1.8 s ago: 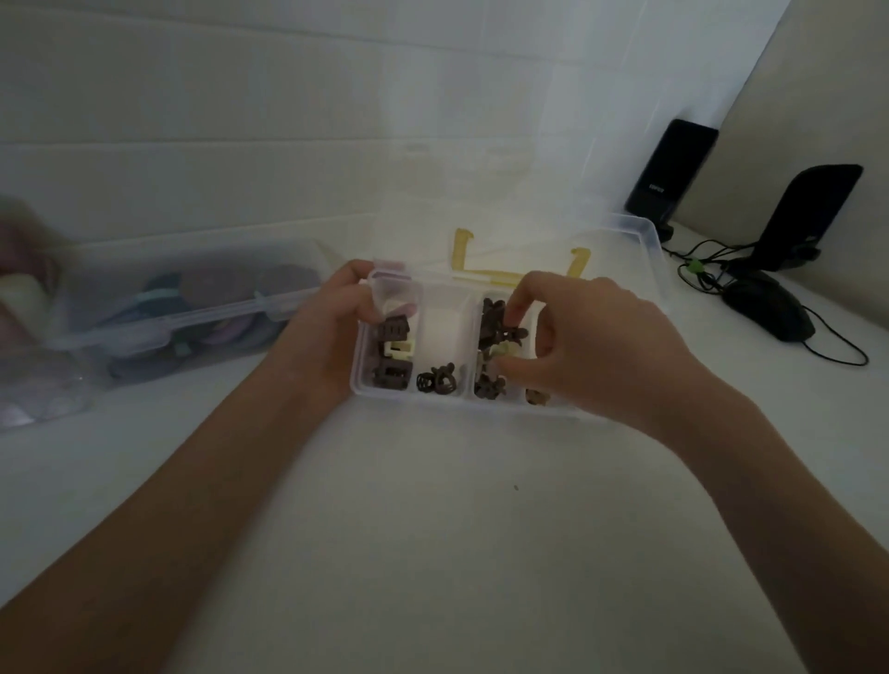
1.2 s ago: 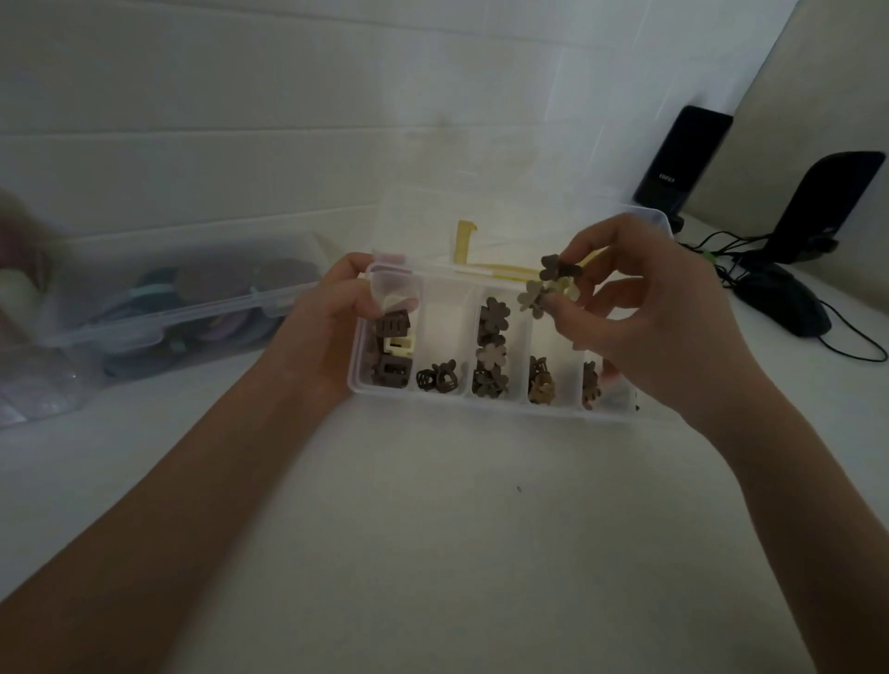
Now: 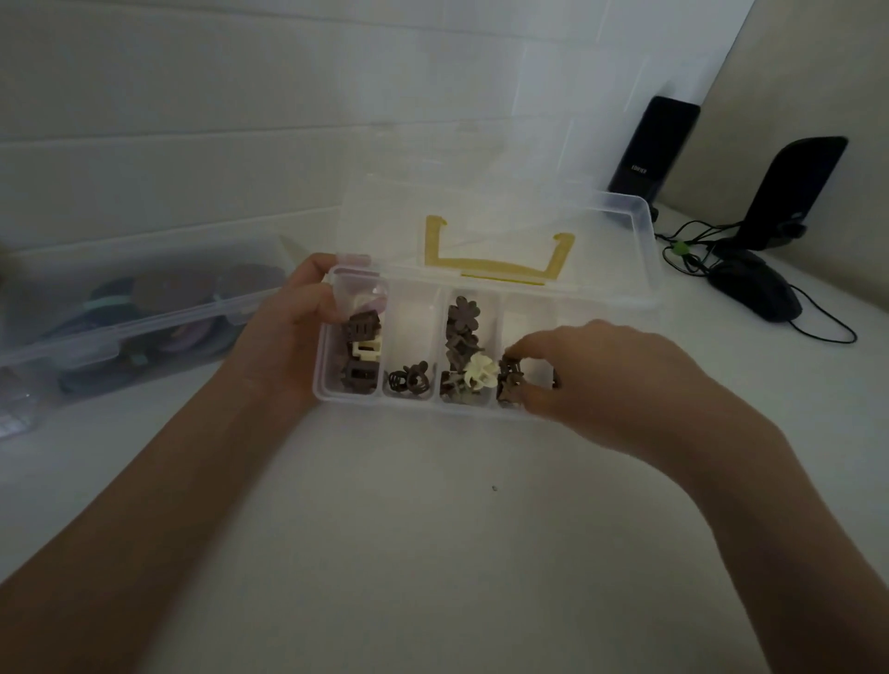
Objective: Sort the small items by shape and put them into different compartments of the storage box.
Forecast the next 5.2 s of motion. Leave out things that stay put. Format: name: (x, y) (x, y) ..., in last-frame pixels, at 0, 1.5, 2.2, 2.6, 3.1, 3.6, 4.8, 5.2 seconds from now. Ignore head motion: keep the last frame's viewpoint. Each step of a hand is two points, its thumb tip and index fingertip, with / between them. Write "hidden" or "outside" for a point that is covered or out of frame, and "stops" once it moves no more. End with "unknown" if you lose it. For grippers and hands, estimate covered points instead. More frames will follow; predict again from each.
bunch of dark brown and cream flower clips: hidden (469, 346) (462, 341) (462, 342) (563, 282) (574, 309) hidden hidden
left hand: (344, 324)/(364, 275) (342, 323)/(367, 273) (348, 321)/(359, 272) (359, 305)/(359, 273) (351, 306)/(354, 275) (345, 314)/(355, 275) (345, 316)/(353, 280) (359, 314)/(363, 286)
right hand: (496, 365)/(493, 343) (537, 316)/(539, 308) (449, 367)/(463, 330) (446, 345)/(450, 321) (526, 277)/(542, 245) (519, 290)/(511, 272) (435, 380)/(446, 315) (438, 351)/(456, 338)

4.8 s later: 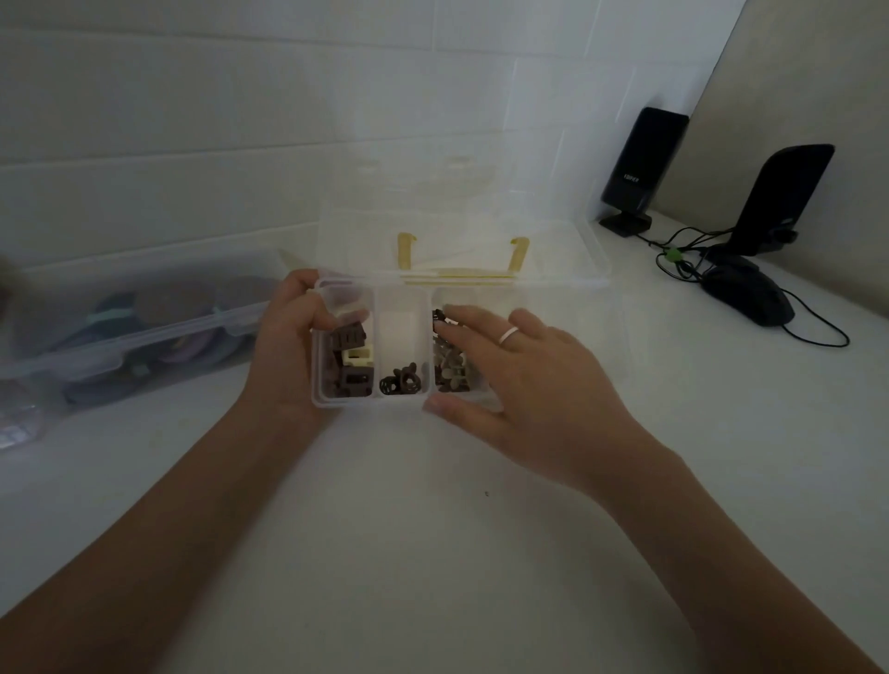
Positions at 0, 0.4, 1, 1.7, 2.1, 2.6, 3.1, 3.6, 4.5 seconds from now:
clear storage box with yellow handle: (464, 322) (477, 324) (476, 322) (471, 319) (470, 319) (472, 320) (472, 322) (487, 335) (485, 336)
bunch of taupe flower clips: (450, 361) (466, 361) (488, 369) (556, 309) (500, 339) (500, 339) (500, 339) hidden hidden
pinkish beige flower clip: hidden hidden hidden (469, 374) (469, 374) (470, 372) (506, 356) hidden hidden
left hand: (340, 326)/(348, 291) (354, 324)/(358, 297) (350, 324)/(355, 295) (344, 322)/(351, 296) (347, 321)/(352, 293) (348, 322)/(353, 298) (347, 321)/(351, 299) (359, 334)/(367, 309) (355, 337)/(367, 310)
right hand: (426, 388)/(439, 324) (429, 359)/(449, 346) (457, 388)/(456, 355) (515, 313)/(508, 304) (534, 276)/(514, 296) (466, 377)/(449, 348) (496, 330)/(502, 305) (461, 363)/(476, 356) (469, 335)/(470, 300)

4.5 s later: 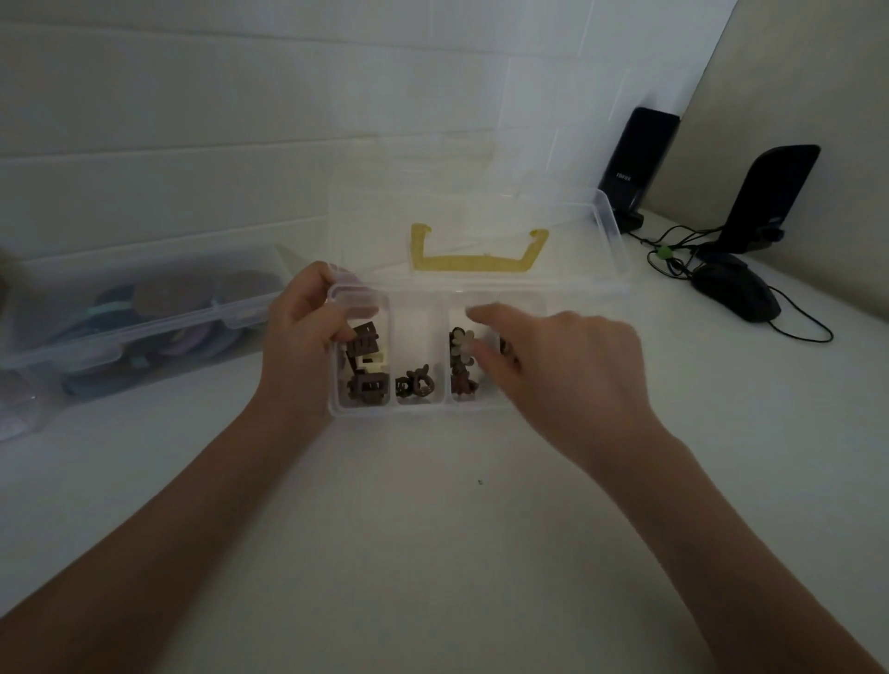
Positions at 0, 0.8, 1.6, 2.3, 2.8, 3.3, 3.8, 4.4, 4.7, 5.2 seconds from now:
clear storage box with yellow handle: (479, 329) (481, 333) (472, 329) (480, 335) (488, 339) (495, 344) (482, 335) (468, 331) (469, 331) (461, 329)
olive beige flower clip: (463, 346) (557, 276) (507, 326) hidden hidden hidden hidden hidden hidden hidden
bunch of dark brown flower clips: hidden (463, 352) (463, 352) (463, 352) (474, 353) (476, 350) (491, 300) (504, 302) (537, 282) (503, 358)
left hand: (352, 330)/(364, 303) (350, 330)/(369, 302) (346, 331)/(356, 303) (354, 333)/(366, 305) (358, 342)/(379, 305) (366, 346)/(381, 313) (357, 331)/(365, 313) (351, 323)/(359, 304) (355, 323)/(361, 310) (354, 316)/(349, 305)
right hand: (463, 327)/(464, 294) (537, 280)/(568, 297) (517, 313)/(527, 308) (489, 335)/(486, 333) (463, 374)/(492, 354) (471, 361)/(497, 351) (485, 305)/(495, 288) (500, 305)/(510, 298) (522, 280)/(541, 296) (496, 379)/(509, 337)

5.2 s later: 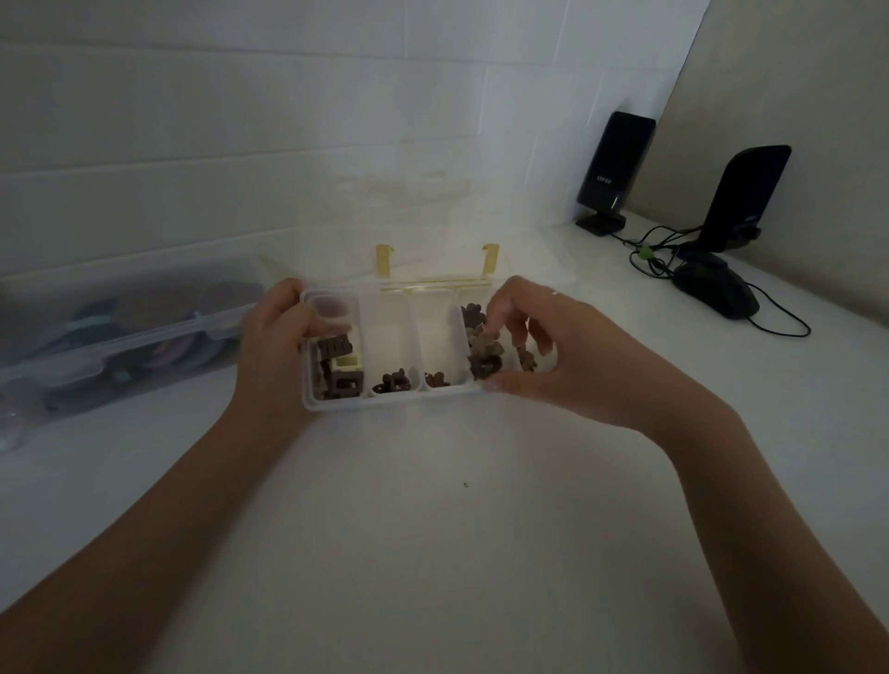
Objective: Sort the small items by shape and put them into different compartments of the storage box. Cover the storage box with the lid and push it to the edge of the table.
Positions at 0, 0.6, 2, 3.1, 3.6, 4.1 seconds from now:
clear storage box with yellow handle: (443, 333) (442, 343) (463, 342) (469, 343) (432, 292) (383, 265)
left hand: (336, 324)/(331, 313) (338, 313)/(352, 307) (335, 309)/(345, 267) (401, 364)/(389, 307) (392, 322)/(379, 305) (345, 298)/(335, 280)
right hand: (478, 382)/(488, 340) (579, 268)/(581, 257) (576, 305)/(568, 262) (538, 351)/(569, 311) (496, 294)/(518, 249) (457, 259)/(486, 205)

